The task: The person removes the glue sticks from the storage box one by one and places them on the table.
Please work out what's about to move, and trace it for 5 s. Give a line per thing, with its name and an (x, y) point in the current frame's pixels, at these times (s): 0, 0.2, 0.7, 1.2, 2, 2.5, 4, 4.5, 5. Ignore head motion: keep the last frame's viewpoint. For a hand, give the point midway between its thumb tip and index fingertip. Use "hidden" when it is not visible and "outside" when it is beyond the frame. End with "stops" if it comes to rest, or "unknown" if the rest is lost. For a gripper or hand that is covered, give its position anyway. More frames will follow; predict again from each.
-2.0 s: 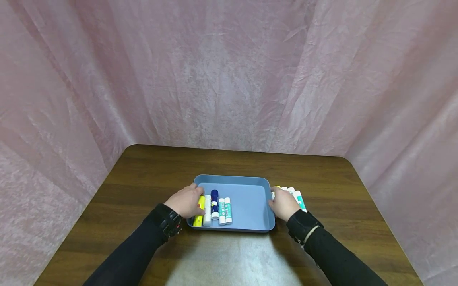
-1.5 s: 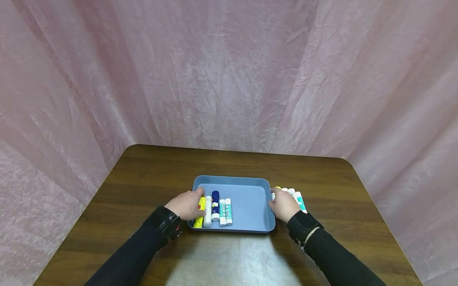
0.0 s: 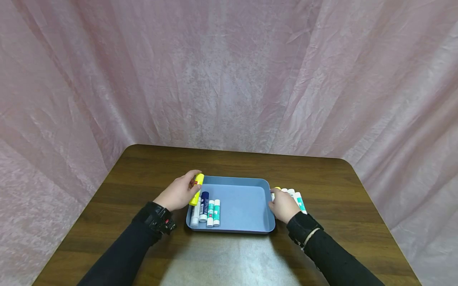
yellow glue stick: (197, 190) (193, 187) (187, 188) (186, 195) stops
left hand: (199, 179) (195, 176) (187, 177) (188, 186) (189, 190) (189, 189) (191, 183) (198, 194) (198, 202)

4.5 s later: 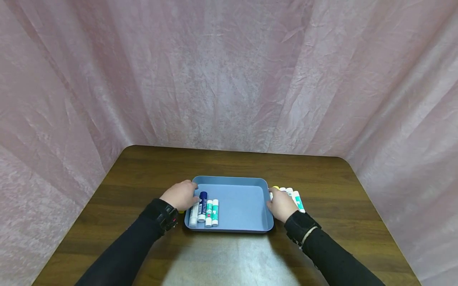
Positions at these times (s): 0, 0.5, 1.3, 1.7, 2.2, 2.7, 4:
white glue stick: (194, 211) (195, 212) (199, 212) (199, 213) (200, 211) (200, 201) (187, 186)
left hand: (197, 194) (197, 202) (202, 204) (203, 203) (204, 202) (205, 190) (190, 173)

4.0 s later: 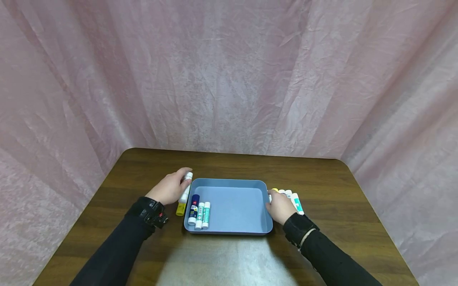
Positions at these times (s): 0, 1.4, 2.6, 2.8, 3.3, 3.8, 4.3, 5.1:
white glue stick: (186, 188) (176, 198) (176, 198) (176, 198) (177, 198) (177, 198) (177, 198) (178, 193)
left hand: (190, 174) (177, 187) (178, 190) (178, 191) (179, 190) (179, 189) (178, 188) (186, 183)

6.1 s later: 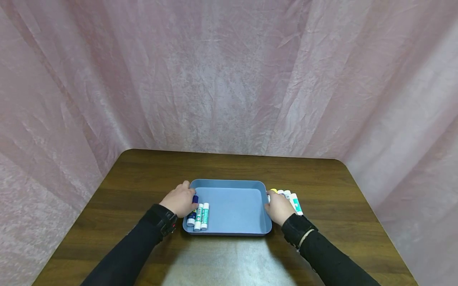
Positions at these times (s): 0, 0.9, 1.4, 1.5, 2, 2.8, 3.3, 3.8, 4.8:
navy blue glue stick: (192, 211) (192, 214) (193, 215) (194, 216) (195, 216) (195, 217) (197, 213) (195, 200) (182, 189)
left hand: (195, 200) (195, 203) (196, 206) (196, 206) (199, 208) (200, 208) (201, 201) (198, 188) (184, 177)

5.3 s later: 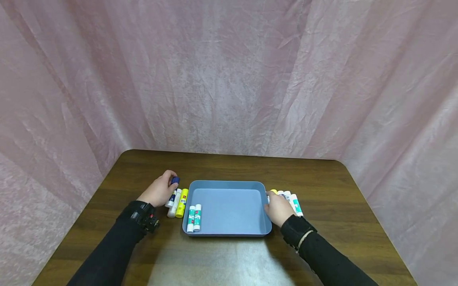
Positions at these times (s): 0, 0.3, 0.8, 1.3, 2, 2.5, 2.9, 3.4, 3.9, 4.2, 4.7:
navy blue glue stick: (172, 192) (169, 195) (167, 201) (168, 200) (168, 202) (168, 201) (170, 201) (169, 201) (168, 196) stops
left hand: (175, 179) (171, 183) (169, 188) (171, 190) (172, 191) (172, 190) (172, 190) (172, 189) (176, 183) (188, 190) (194, 207)

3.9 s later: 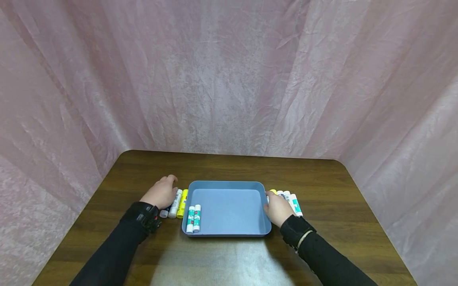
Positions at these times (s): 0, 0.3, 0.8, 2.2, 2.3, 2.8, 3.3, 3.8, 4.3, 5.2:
green and white glue stick: (190, 219) (190, 219) (190, 219) (192, 221) (193, 221) (194, 220) (194, 220) (194, 211) (189, 194) (173, 187)
left hand: (175, 184) (188, 190) (194, 208) (194, 212) (195, 212) (198, 211) (199, 211) (198, 200) (192, 183) (177, 176)

